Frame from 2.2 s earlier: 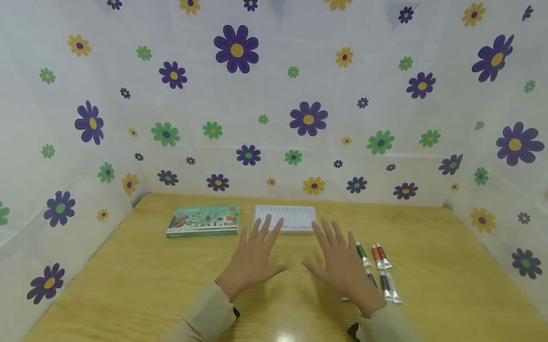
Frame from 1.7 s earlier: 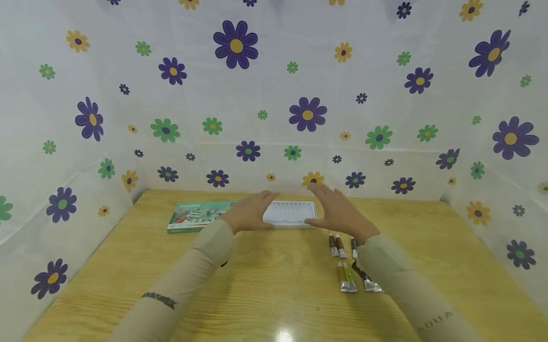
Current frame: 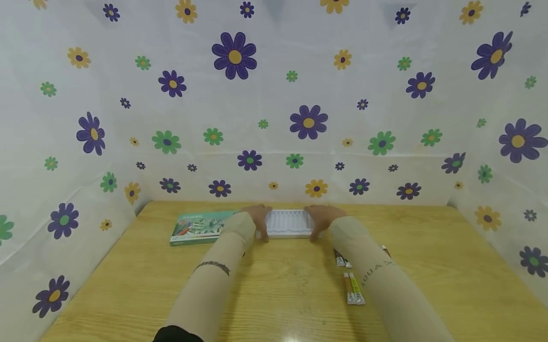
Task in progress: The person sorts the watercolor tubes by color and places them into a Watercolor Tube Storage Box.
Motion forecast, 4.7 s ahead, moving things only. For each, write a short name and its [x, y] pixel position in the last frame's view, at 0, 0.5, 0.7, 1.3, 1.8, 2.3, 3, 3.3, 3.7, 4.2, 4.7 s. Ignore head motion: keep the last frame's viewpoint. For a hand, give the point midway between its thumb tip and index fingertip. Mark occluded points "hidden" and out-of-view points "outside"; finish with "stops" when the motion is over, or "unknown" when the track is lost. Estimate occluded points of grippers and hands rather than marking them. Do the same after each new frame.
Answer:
white plastic slotted tray: [287, 222] [288, 225] [289, 230] [292, 262] [291, 283] stops
left hand: [262, 219] [262, 224] [261, 229] [260, 260] [258, 281] [259, 281] [254, 260] stops
right hand: [296, 221] [298, 223] [299, 227] [306, 257] [305, 277] [305, 279] [317, 250] [337, 239] [335, 242] [323, 248] [321, 250]

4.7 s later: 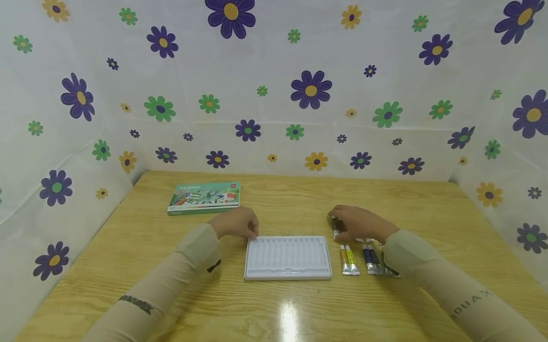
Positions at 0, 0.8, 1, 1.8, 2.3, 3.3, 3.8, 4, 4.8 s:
dark brown paint tube: [336, 227] [336, 226] [336, 227] [319, 223] [266, 249] [256, 252] stops
right hand: [319, 225] [320, 227] [320, 227] [304, 220] [257, 244] [243, 246] [248, 249] stops

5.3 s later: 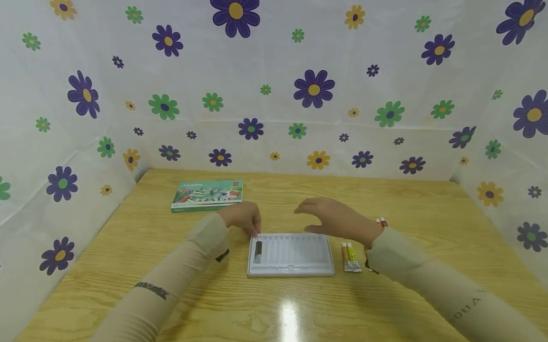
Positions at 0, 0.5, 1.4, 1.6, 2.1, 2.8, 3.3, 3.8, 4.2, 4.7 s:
reddish brown paint tube: [345, 226] [345, 226] [344, 225] [344, 225] [344, 225] [293, 230] [267, 249] stops
right hand: [291, 220] [328, 221] [327, 224] [328, 224] [328, 225] [283, 234] [257, 248] [255, 248] [257, 251] [259, 245]

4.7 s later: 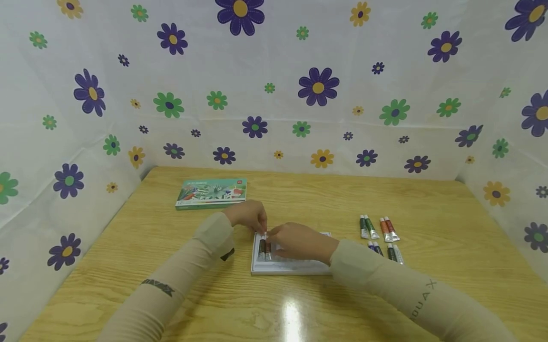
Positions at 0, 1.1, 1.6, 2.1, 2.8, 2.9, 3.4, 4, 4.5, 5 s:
right hand: [263, 244] [277, 236] [325, 237] [332, 254] [333, 253] [333, 252] [333, 251] stops

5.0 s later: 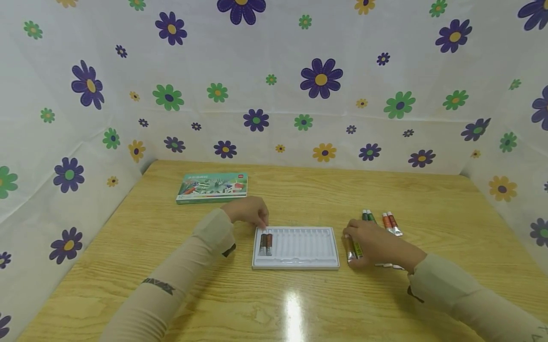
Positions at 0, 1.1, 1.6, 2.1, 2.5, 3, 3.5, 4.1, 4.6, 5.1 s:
ochre paint tube: [349, 247] [286, 238] [275, 241] stops
right hand: [334, 244] [274, 235] [266, 243] [264, 238] [267, 240] [268, 239] [282, 235] [339, 242] [344, 246] [341, 247]

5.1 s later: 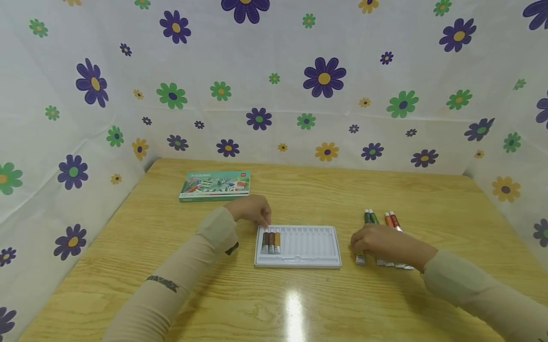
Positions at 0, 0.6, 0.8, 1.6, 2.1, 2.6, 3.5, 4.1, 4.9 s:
lemon yellow paint tube: [360, 252] [349, 238] [336, 233] [287, 237] [283, 241] stops
right hand: [343, 246] [334, 233] [322, 229] [277, 234] [272, 239] [270, 233] [271, 237] [279, 236] [354, 236]

